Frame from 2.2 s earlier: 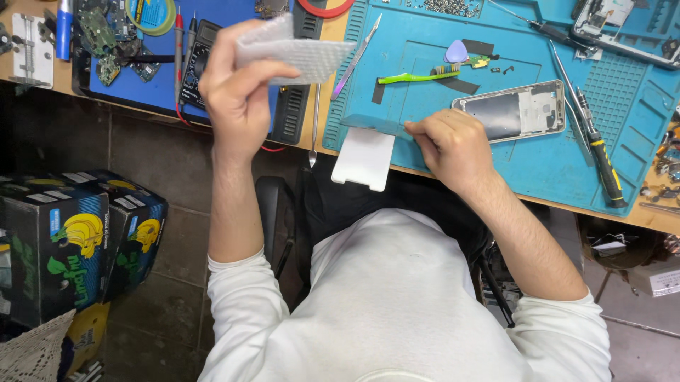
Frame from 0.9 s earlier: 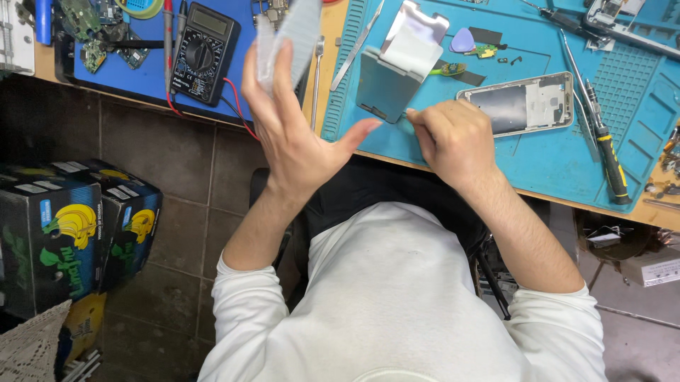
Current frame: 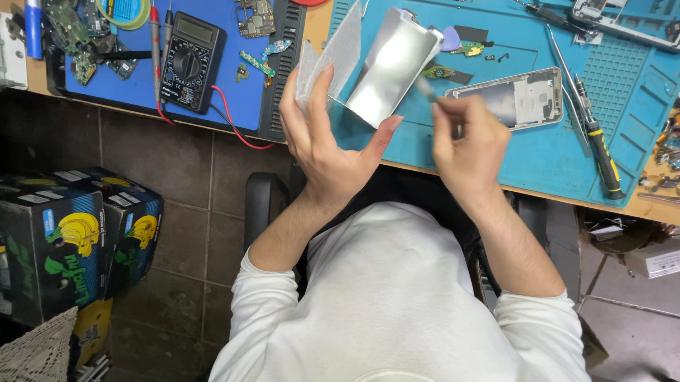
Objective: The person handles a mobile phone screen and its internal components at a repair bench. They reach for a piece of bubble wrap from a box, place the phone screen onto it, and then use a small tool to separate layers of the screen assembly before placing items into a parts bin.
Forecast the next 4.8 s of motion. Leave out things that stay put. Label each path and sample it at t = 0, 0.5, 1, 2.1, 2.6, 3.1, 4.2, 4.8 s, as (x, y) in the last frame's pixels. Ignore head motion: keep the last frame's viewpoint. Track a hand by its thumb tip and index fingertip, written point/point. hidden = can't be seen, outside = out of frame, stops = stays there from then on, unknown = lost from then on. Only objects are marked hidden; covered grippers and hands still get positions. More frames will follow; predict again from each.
folded piece of bubble wrap: (331, 58) (326, 50) (347, 131) (252, 127) (377, 119) (528, 292) outside outside
thin silver screen backing sheet: (356, 114) (351, 116) (369, 148) (280, 134) (381, 144) (523, 322) outside outside
flat metal pry tool: (428, 91) (388, 136) (387, 134) (386, 88) (431, 73) stops
left hand: (396, 117)/(326, 72) (374, 159)/(321, 60) (337, 140)/(348, 130) (258, 151)/(241, 129) (360, 145)/(352, 115) (507, 290)/(514, 268) outside outside
right hand: (439, 107)/(443, 109) (400, 137)/(408, 147) (402, 134)/(412, 149) (408, 111)/(399, 93) (457, 135)/(446, 133) (534, 341)/(543, 334) outside outside

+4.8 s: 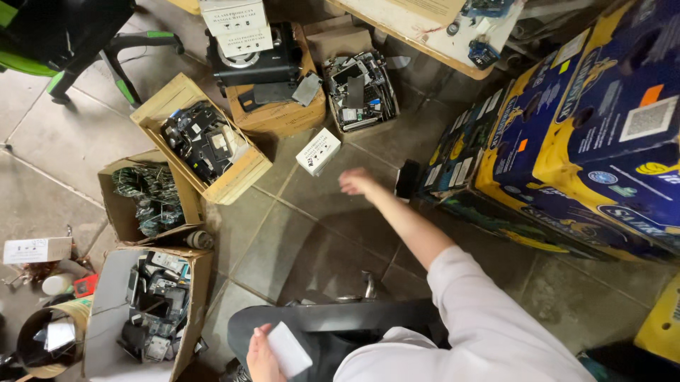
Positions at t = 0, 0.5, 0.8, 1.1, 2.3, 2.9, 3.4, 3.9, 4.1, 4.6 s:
folded piece of bubble wrap: (288, 349) outside outside outside outside outside outside outside outside outside
left hand: (256, 329)/(271, 326) outside outside outside outside outside outside outside outside outside
right hand: (341, 179)/(339, 179) outside outside outside outside outside outside outside outside outside

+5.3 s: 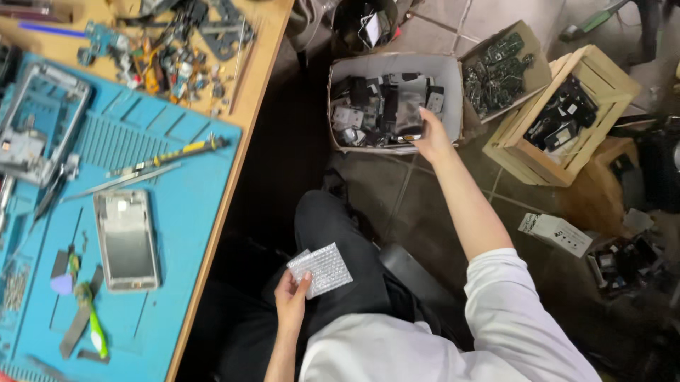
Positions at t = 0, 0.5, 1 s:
folded piece of bubble wrap: (321, 270) (317, 248) (298, 281)
phone screen panel: (405, 106) (354, 80) hidden
left hand: (307, 274)/(306, 265) (303, 251)/(304, 247) (281, 284)/(284, 277)
right hand: (417, 108)/(408, 105) (349, 70)/(347, 82) (321, 178)/(320, 176)

